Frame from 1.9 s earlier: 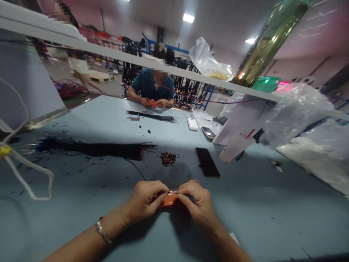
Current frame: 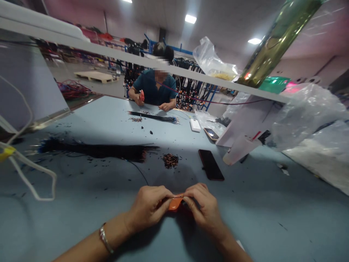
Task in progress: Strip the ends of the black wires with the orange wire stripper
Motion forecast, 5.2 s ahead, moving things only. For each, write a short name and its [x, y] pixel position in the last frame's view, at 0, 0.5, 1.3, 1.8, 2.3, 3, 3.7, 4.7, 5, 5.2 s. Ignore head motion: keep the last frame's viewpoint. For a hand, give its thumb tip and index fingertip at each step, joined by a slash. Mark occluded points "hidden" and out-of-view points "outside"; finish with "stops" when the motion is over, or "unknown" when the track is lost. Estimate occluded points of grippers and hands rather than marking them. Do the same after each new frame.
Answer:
orange wire stripper: [175, 205] [175, 205] [172, 204] [215, 173] [221, 176] [209, 178] [209, 179] [213, 176] [211, 177] [210, 177]
single black wire: [148, 185] [135, 173] [133, 171] stops
left hand: [171, 199]/[174, 202] [155, 178]/[158, 178] [152, 172]/[154, 173] stops
right hand: [187, 196]/[184, 201] [189, 194]/[185, 190] [183, 217]/[177, 191] [218, 188]/[206, 175] [208, 188]/[207, 171] [198, 185]/[197, 177] [196, 185]/[194, 180] [201, 182]/[199, 179] stops

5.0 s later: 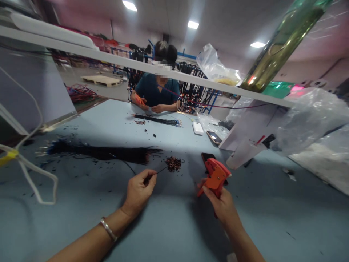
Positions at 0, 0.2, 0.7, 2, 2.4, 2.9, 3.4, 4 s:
orange wire stripper: [215, 181] [214, 181] [215, 182] [216, 183] [220, 179] [185, 194] [185, 196] [184, 197]
single black wire: [136, 174] [135, 174] [135, 173] [135, 174] [136, 174] [137, 173] [143, 176] [143, 176]
left hand: [155, 175]/[157, 176] [155, 175]/[156, 176] [155, 175]/[156, 175] [155, 175]/[157, 176] [155, 174]/[156, 175] [157, 174]/[157, 175] [161, 180]/[165, 180] [163, 180]/[165, 184]
right hand: [203, 185]/[201, 184] [202, 186]/[200, 184] [201, 187]/[199, 187] [205, 187]/[201, 184] [217, 191]/[207, 179] [189, 220]/[174, 202] [191, 219]/[174, 204] [189, 226]/[173, 209]

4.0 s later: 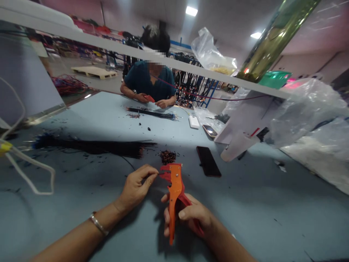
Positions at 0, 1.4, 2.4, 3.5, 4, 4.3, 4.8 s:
orange wire stripper: [176, 190] [178, 193] [176, 193] [176, 195] [181, 186] [188, 181] [210, 175]
right hand: [180, 217]/[165, 201] [176, 222]/[171, 210] [173, 221]/[170, 211] [171, 219]/[171, 216] [175, 206]/[175, 205] [186, 200]/[180, 192] [196, 185]/[196, 176]

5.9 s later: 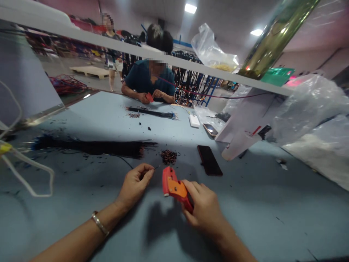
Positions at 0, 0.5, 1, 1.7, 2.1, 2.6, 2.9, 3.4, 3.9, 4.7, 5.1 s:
orange wire stripper: [178, 190] [170, 191] [171, 191] [167, 188] [167, 187] [174, 180] [173, 180] [176, 182] [176, 186] [165, 182] [164, 182]
single black wire: [133, 168] [136, 169] [138, 170] [142, 172] [143, 174] [139, 172] [137, 171] [138, 172] [139, 173] [141, 173] [143, 173]
left hand: [154, 171]/[153, 174] [157, 172]/[157, 176] [159, 173]/[159, 177] [167, 183]/[165, 184] [168, 186]/[166, 188] [165, 177]/[161, 184] [162, 176]/[159, 182] [160, 180]/[158, 186] [159, 183]/[158, 188] [164, 181]/[162, 181] [167, 181]/[164, 181]
right hand: [186, 204]/[180, 183] [183, 200]/[175, 181] [183, 199]/[175, 180] [178, 193]/[174, 176] [177, 197]/[172, 178] [171, 199]/[168, 190] [171, 197]/[169, 190] [178, 203]/[165, 189] [179, 208]/[164, 193] [172, 199]/[167, 177] [172, 198]/[169, 180]

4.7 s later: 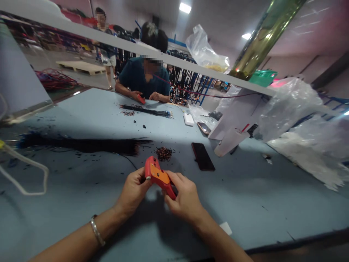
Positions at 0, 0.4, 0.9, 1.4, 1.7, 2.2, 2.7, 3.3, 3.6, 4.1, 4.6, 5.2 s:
orange wire stripper: [160, 178] [160, 177] [161, 173] [161, 172] [162, 171] [182, 166] [196, 161] [195, 179] [179, 167] [178, 173] [186, 171] [191, 159]
single black wire: [137, 169] [139, 168] [141, 166] [141, 165] [140, 165] [140, 161] [141, 160] [143, 159] [143, 159] stops
left hand: [159, 176]/[158, 176] [162, 175]/[160, 176] [164, 170]/[162, 172] [163, 170]/[161, 170] [162, 169]/[161, 171] [154, 166]/[153, 170] [154, 166]/[152, 171] [155, 165]/[153, 170] [156, 165]/[153, 171] [155, 166]/[153, 170] [156, 165]/[156, 166] [156, 166]/[156, 167]
right hand: [167, 193]/[162, 173] [167, 192]/[164, 176] [169, 186]/[168, 181] [169, 185]/[169, 181] [169, 183]/[169, 180] [185, 175]/[174, 170] [197, 176]/[187, 165] [201, 193]/[201, 174] [182, 180]/[187, 167] [185, 185]/[187, 172] [192, 180]/[192, 168] [194, 168]/[195, 158]

